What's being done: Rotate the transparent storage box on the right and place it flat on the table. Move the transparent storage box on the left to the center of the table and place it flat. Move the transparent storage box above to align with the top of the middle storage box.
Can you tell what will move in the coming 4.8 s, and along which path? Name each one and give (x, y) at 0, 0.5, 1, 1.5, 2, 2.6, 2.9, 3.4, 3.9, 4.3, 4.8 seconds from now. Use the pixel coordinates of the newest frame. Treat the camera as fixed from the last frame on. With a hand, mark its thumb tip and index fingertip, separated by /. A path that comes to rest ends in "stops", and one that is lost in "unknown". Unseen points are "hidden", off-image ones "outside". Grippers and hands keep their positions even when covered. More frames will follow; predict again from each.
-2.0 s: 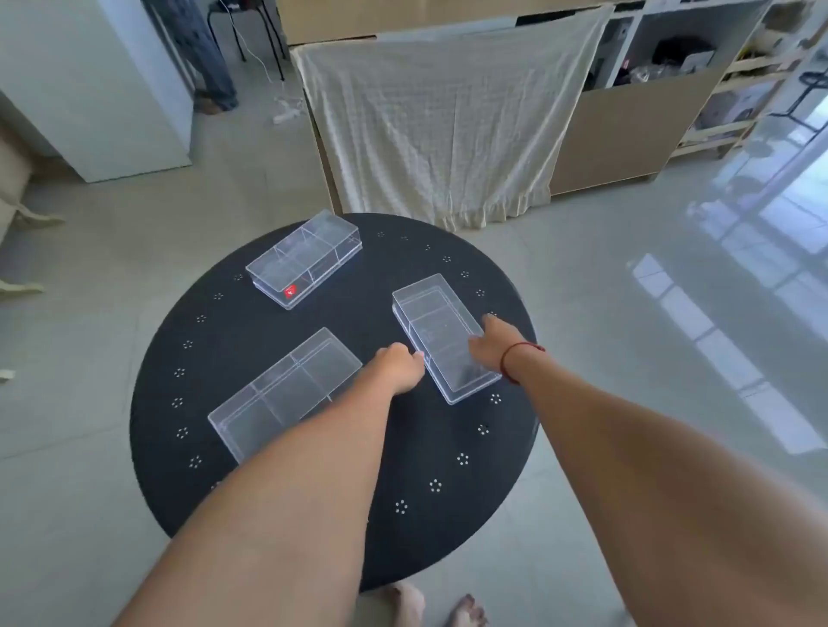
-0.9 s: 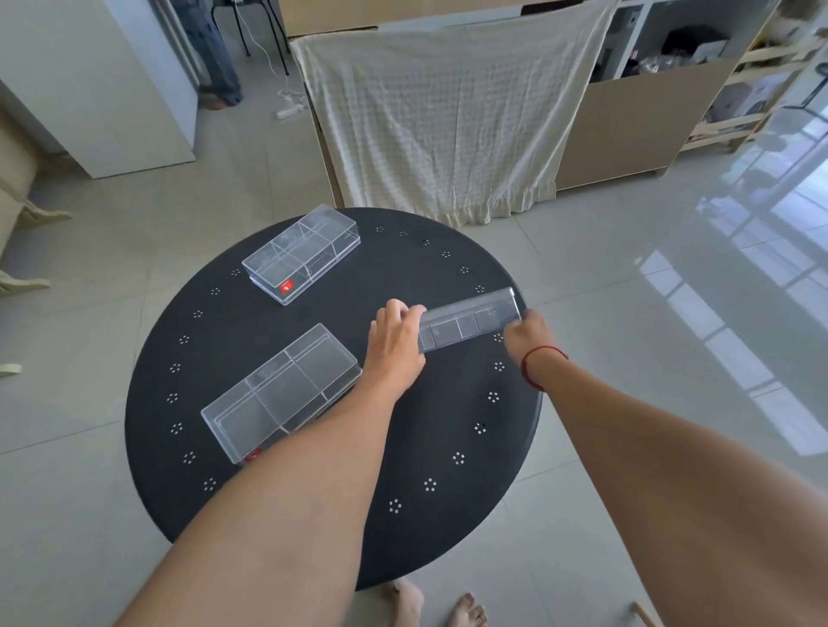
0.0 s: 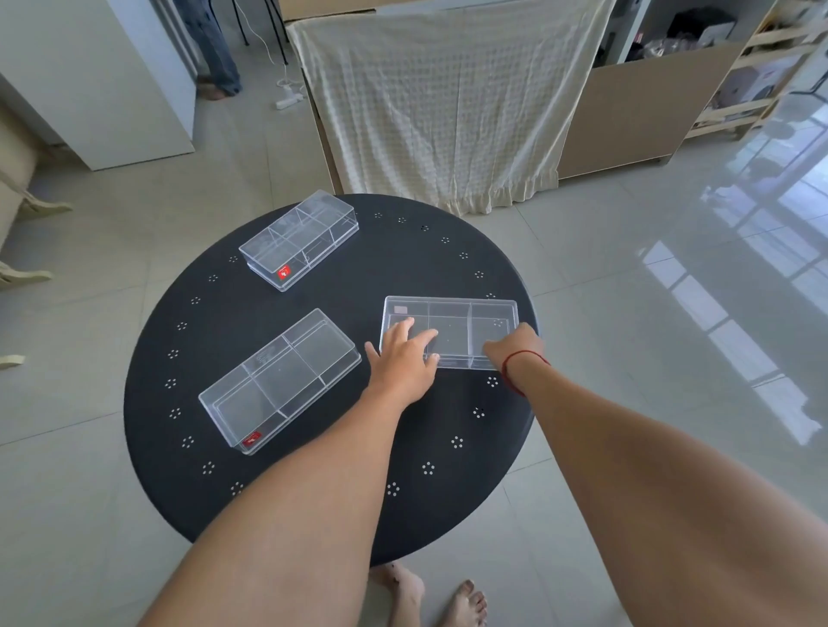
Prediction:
transparent plastic storage box: (279, 379) (265, 381) (287, 366) (285, 351) (277, 348) (271, 357) (280, 375) (289, 395) (285, 386) (284, 377) (284, 377)
left hand: (431, 351)/(432, 328) (355, 329)/(340, 315) (267, 371)/(250, 350) (267, 357)/(195, 331) (257, 365)/(176, 320) (232, 360)/(212, 348) (217, 371)/(211, 377) (254, 407)/(234, 395) (259, 401)/(248, 376) (247, 330)/(236, 317) (261, 256)/(239, 262)
right hand: (489, 346)/(511, 337) (411, 303)/(422, 297) (298, 352)/(334, 315) (296, 344)/(337, 327) (299, 350)/(341, 296) (296, 327)/(299, 338) (304, 346)/(324, 337) (320, 390)/(329, 359) (312, 392)/(312, 361) (298, 321)/(308, 297) (304, 260)/(302, 237)

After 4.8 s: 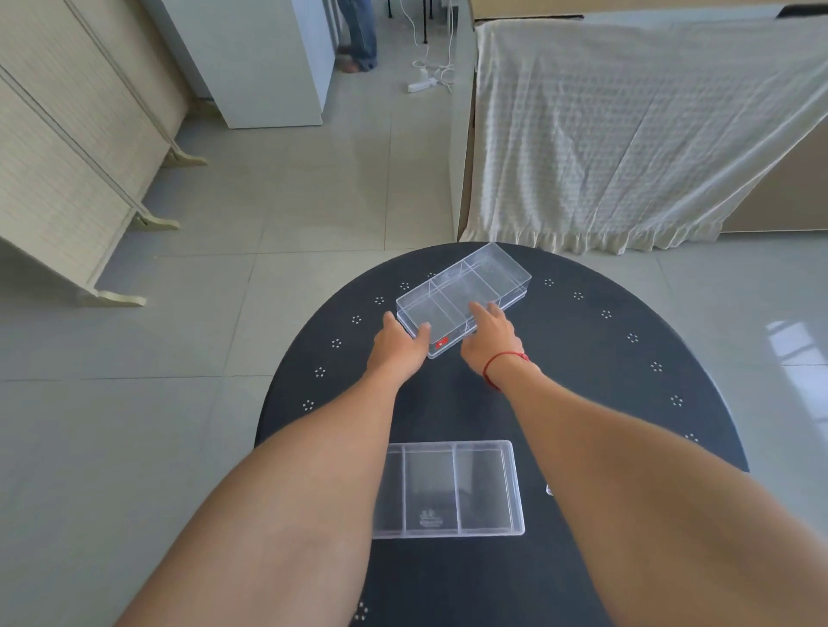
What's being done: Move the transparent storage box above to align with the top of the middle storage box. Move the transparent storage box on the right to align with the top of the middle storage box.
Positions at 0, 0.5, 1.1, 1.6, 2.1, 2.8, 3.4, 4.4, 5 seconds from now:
transparent plastic storage box: (463, 297) (457, 324) (458, 376) (460, 351) (458, 376) (444, 327) (438, 277) (437, 269) (437, 269)
left hand: (424, 324)/(393, 317) (415, 349)/(390, 340) (414, 360)/(386, 363) (406, 326)/(400, 329) (423, 388)/(413, 378) (438, 341)/(413, 309) (426, 280)/(410, 259) (497, 311)/(474, 289) (641, 499)/(569, 425)
right hand: (473, 340)/(470, 306) (472, 336)/(462, 328) (482, 350)/(539, 355) (505, 303)/(532, 310) (511, 395)/(509, 375) (456, 344)/(465, 312) (447, 289)/(459, 260) (524, 322)/(540, 305) (690, 514)/(755, 497)

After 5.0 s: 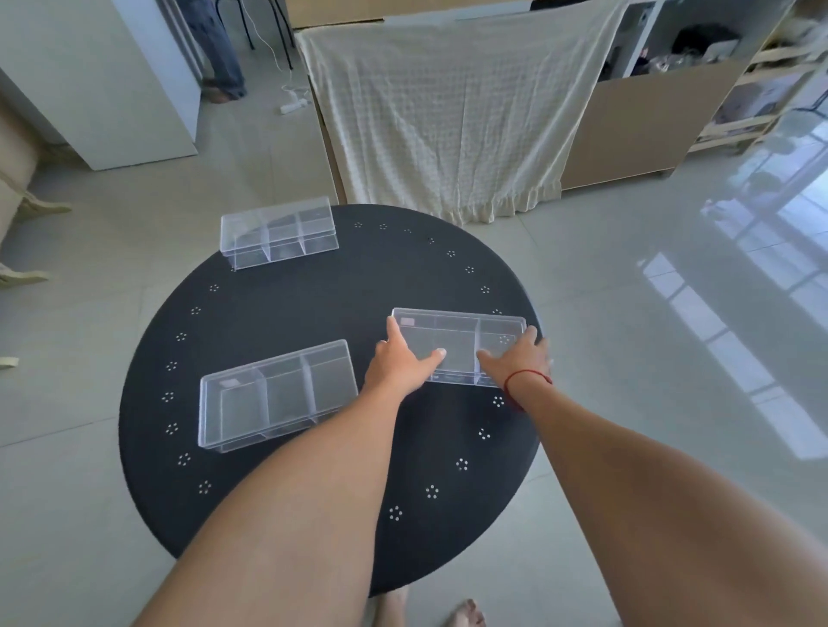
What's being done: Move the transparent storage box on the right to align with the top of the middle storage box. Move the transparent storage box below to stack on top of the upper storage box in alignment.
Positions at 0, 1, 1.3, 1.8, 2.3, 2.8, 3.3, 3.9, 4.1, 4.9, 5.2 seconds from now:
transparent plastic storage box: (459, 345) (289, 311) (285, 321) (288, 313) (289, 288) (290, 274) (287, 270) stops
transparent plastic storage box: (278, 394) (278, 394) (278, 394) (278, 394) (278, 394) (278, 394) (278, 394) (282, 394) (284, 392) (292, 341) (292, 331)
left hand: (441, 349)/(389, 315) (268, 314)/(227, 305) (266, 326)/(225, 312) (280, 322)/(258, 302) (280, 293)/(260, 274) (279, 278)/(259, 262) (267, 285)/(249, 272) (256, 404)/(210, 389) (258, 403)/(213, 393) (278, 355)/(257, 339) (276, 343)/(257, 329)
right hand: (481, 353)/(528, 332) (304, 305)/(349, 279) (303, 321)/(335, 294) (314, 321)/(309, 299) (312, 296)/(310, 268) (310, 280)/(308, 264) (311, 282)/(320, 264) (312, 391)/(346, 348) (316, 399)/(343, 355) (318, 349)/(318, 332) (315, 338)/(315, 318)

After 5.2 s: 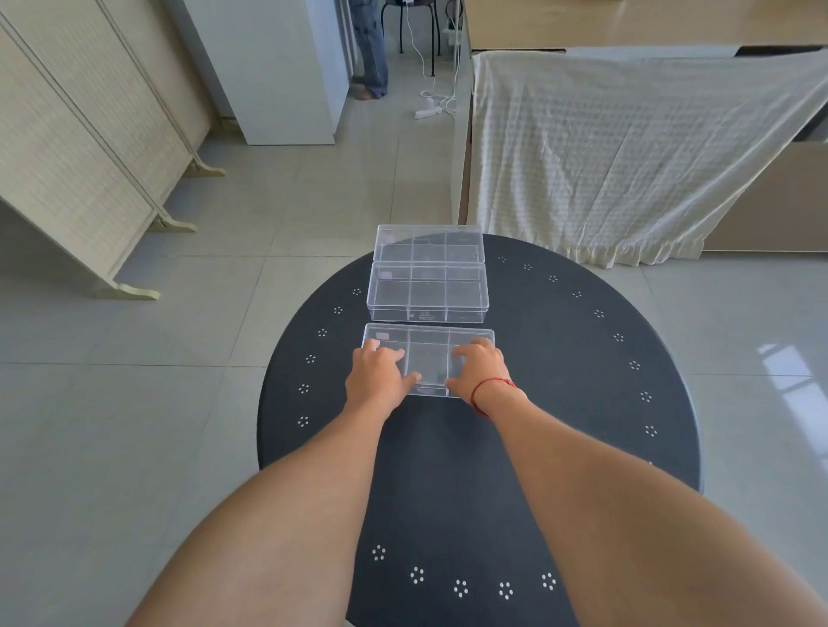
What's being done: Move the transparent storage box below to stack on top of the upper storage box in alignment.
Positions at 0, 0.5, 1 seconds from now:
transparent plastic storage box: (430, 359) (428, 346) (427, 340)
left hand: (416, 370)/(397, 348) (418, 355)/(398, 336) (417, 350)/(399, 331)
right hand: (454, 376)/(455, 352) (454, 362)/(454, 343) (452, 358)/(453, 339)

